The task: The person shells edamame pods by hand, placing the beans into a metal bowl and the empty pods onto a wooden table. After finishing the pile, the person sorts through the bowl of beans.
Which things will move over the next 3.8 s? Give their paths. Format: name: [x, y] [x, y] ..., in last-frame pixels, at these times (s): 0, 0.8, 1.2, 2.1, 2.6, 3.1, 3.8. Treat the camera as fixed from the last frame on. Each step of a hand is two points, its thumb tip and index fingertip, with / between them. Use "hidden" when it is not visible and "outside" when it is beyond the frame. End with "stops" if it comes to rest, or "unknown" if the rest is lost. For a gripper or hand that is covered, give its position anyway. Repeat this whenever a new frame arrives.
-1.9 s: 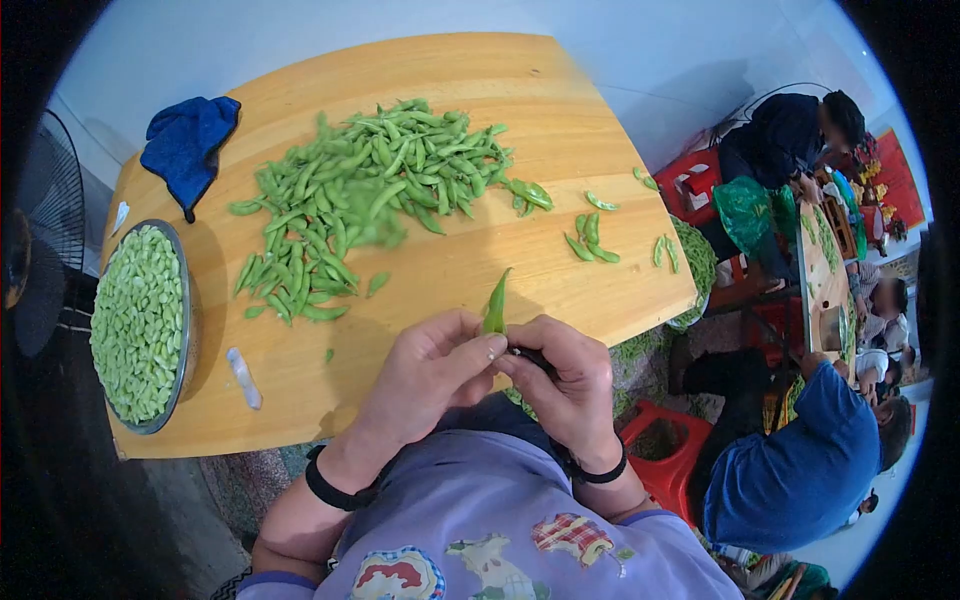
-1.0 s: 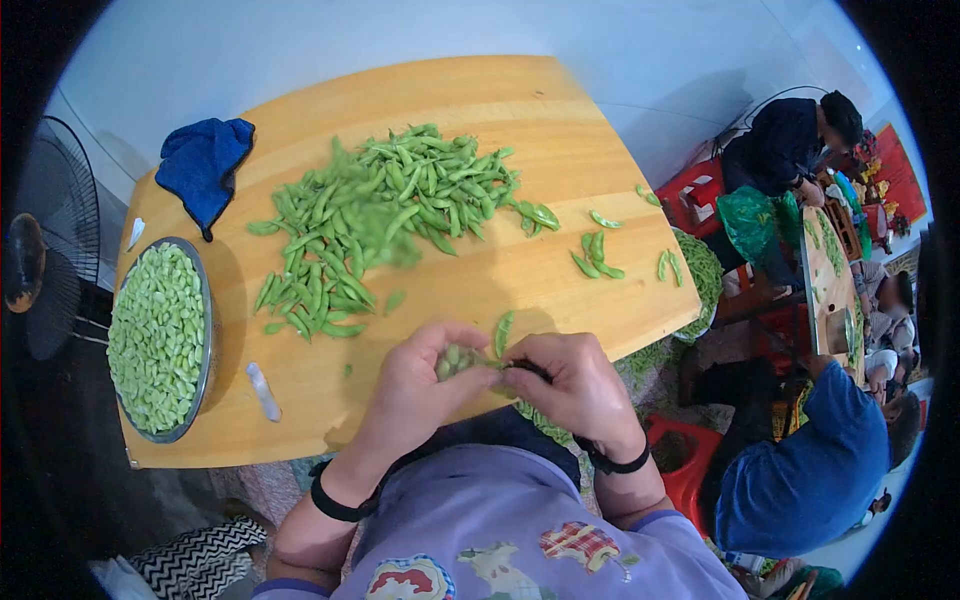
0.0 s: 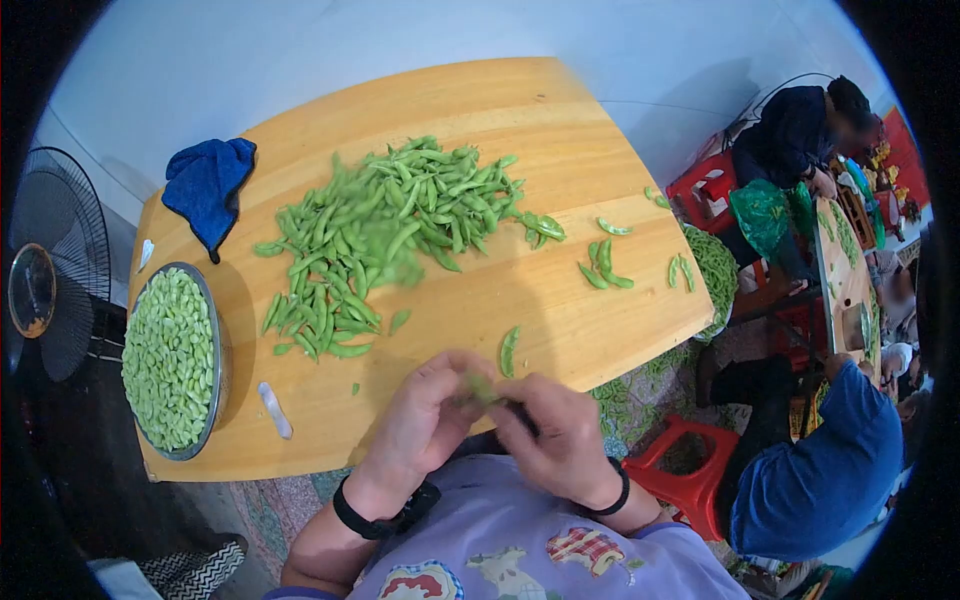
small black shelling blade: [519, 414] [557, 353] [550, 364] [533, 390] [537, 395] [549, 388] [544, 376]
green edamame pod: hidden hidden [493, 339] [495, 374] [498, 382] [502, 383] [504, 342]
left hand: [465, 376]/[476, 367] [387, 251]/[375, 246] [488, 344]/[479, 345] [497, 336]/[494, 346] [506, 348]/[503, 361] [500, 353]/[501, 367] [500, 348]/[499, 333]
right hand: [499, 413]/[501, 393] [535, 361]/[542, 297] [510, 360]/[514, 320] [511, 407]/[507, 387] [507, 413]/[517, 400] [516, 413]/[511, 410] [520, 370]/[519, 363]

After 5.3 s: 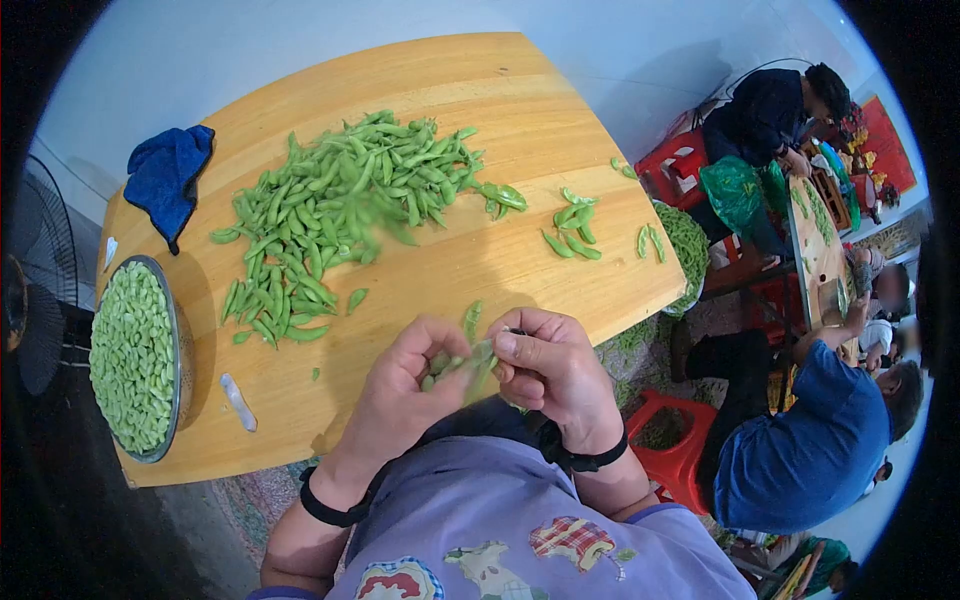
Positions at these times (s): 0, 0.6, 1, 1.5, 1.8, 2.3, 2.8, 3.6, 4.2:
small black shelling blade: [510, 333] [506, 322] [522, 310] [510, 321] [502, 328] [511, 341] [528, 353] [534, 350] [526, 350]
green edamame pod: [478, 369] [491, 358] [492, 341] [554, 248] stops
green edamame pod: hidden hidden hidden hidden [295, 242] [466, 334] [479, 350] [486, 327] [480, 322]
handful of shelled beans: [438, 367] hidden hidden hidden hidden [415, 309] [431, 326] [451, 339] hidden
left hand: [470, 373]/[469, 351] [465, 372]/[457, 363] [456, 367]/[445, 364] [315, 260]/[298, 267] [310, 240]/[306, 245] [457, 309]/[455, 308] [479, 333]/[478, 338] [488, 349]/[480, 351] [476, 328]/[481, 324]
right hand: [499, 338]/[496, 343] [497, 326]/[496, 329] [512, 312]/[508, 315] [550, 284]/[543, 276] [476, 332]/[474, 334] [484, 359]/[480, 341] [494, 371]/[494, 356] [509, 361]/[508, 359] [490, 353]/[498, 345]

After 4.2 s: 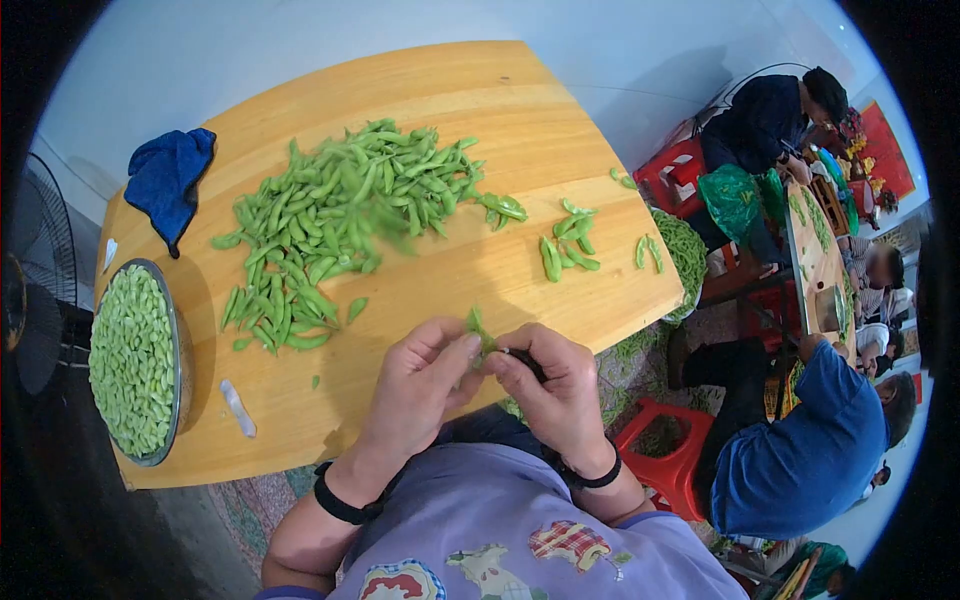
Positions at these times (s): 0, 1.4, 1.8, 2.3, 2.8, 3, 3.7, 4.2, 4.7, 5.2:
small black shelling blade: [525, 361] [512, 375] [529, 371] [516, 376] [488, 384] [476, 387] [423, 400] [409, 410] [442, 386] [557, 369]
green edamame pod: [480, 333] hidden hidden hidden hidden hidden [400, 399] [387, 421] [415, 395] [544, 333]
handful of shelled beans: hidden hidden [444, 356] hidden hidden hidden [363, 410] [365, 430] [324, 390] hidden
left hand: [476, 340]/[481, 335] [467, 364]/[464, 370] [474, 345]/[469, 342] [443, 362]/[438, 349] [427, 395]/[416, 368] [409, 401]/[412, 373] [389, 419]/[389, 394] [389, 452]/[382, 410] [343, 399]/[354, 387] [68, 338]/[81, 332]
right hand: [490, 364]/[498, 356] [490, 384]/[487, 372] [515, 373]/[516, 370] [487, 385]/[487, 388] [463, 401]/[460, 388] [429, 403]/[429, 392] [404, 403]/[409, 384] [387, 414]/[398, 395] [434, 390]/[437, 377] [568, 335]/[562, 319]

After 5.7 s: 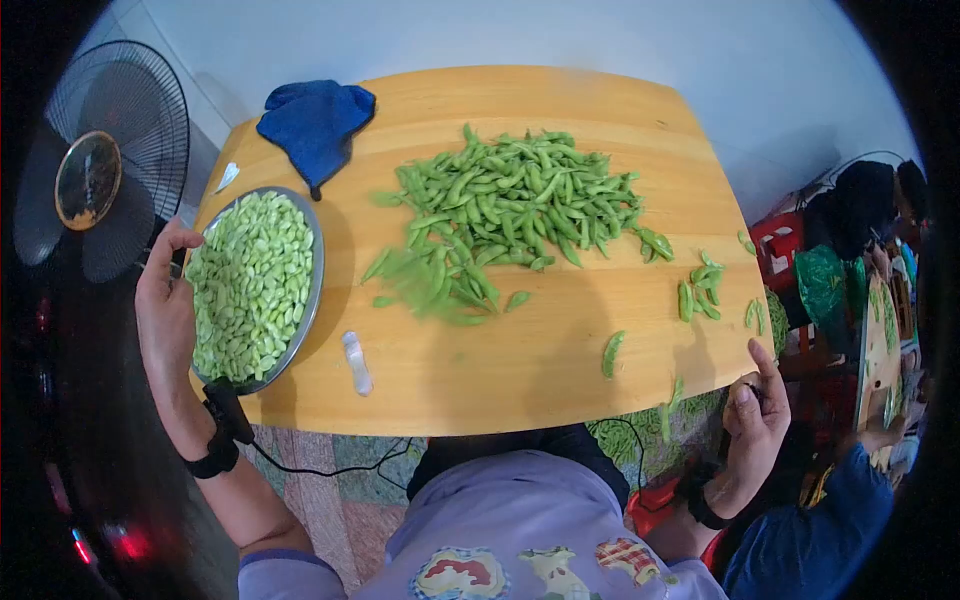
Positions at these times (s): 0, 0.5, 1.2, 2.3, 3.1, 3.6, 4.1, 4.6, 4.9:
small black shelling blade: [750, 393] [655, 417] [651, 381] [659, 390] [655, 392] [651, 389] [655, 374] stops
green edamame pod: hidden hidden [607, 346] [634, 338] [629, 352] [612, 349] [621, 352] [637, 337] [636, 341]
small green edamame pod: hidden hidden [623, 287] [643, 297] [643, 316] [636, 291] [638, 302] [640, 312] [640, 312]
left hand: [183, 282]/[197, 246] [473, 306]/[477, 292] [607, 326]/[597, 310] [641, 342]/[631, 330] [640, 365]/[631, 346] [638, 377]/[628, 343] [621, 366]/[626, 353] stops
right hand: [739, 388]/[751, 352] [630, 428]/[645, 409] [629, 389]/[646, 367] [637, 394]/[646, 369] [629, 399]/[633, 376] [630, 388]/[628, 379] [649, 385]/[636, 382] [633, 367]/[636, 351] [634, 368]/[634, 357]

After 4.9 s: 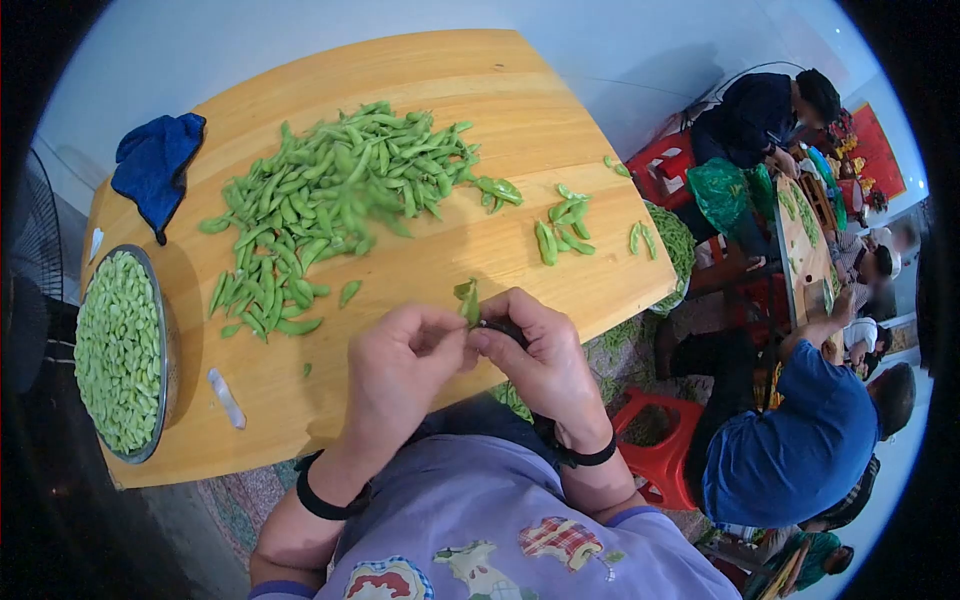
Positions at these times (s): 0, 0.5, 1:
green edamame pod: [471, 306] [471, 314] [452, 335]

